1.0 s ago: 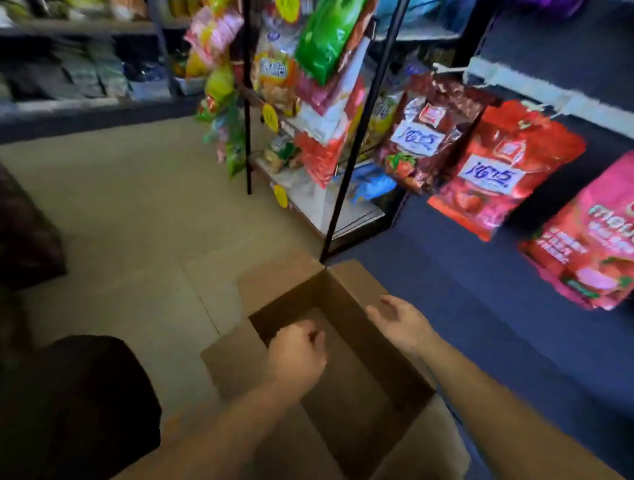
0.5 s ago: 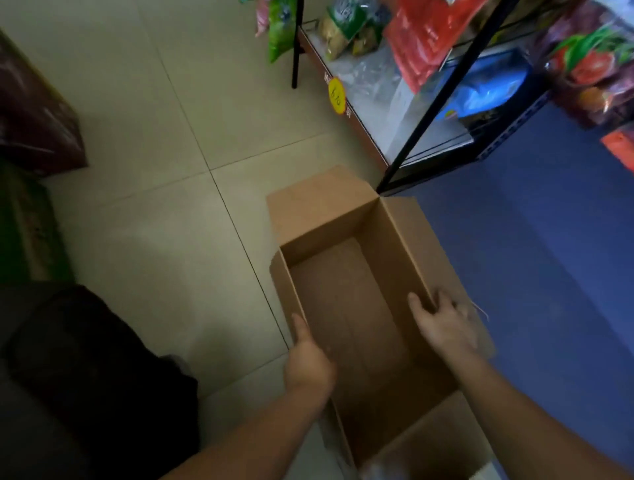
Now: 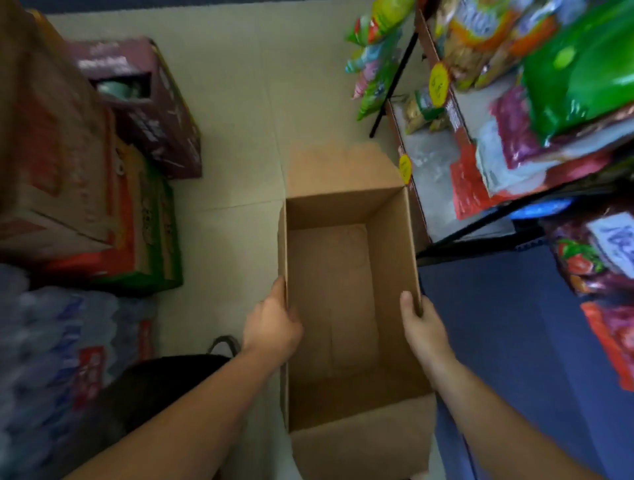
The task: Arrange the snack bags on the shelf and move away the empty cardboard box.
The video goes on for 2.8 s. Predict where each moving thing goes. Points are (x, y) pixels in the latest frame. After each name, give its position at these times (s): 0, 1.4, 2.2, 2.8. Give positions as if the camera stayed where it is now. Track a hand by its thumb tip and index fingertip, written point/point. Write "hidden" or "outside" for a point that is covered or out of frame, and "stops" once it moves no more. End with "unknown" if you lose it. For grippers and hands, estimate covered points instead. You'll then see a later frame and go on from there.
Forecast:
empty brown cardboard box: (352, 307) outside outside outside
left hand: (291, 305)/(281, 271) outside outside outside
right hand: (405, 289)/(411, 293) outside outside outside

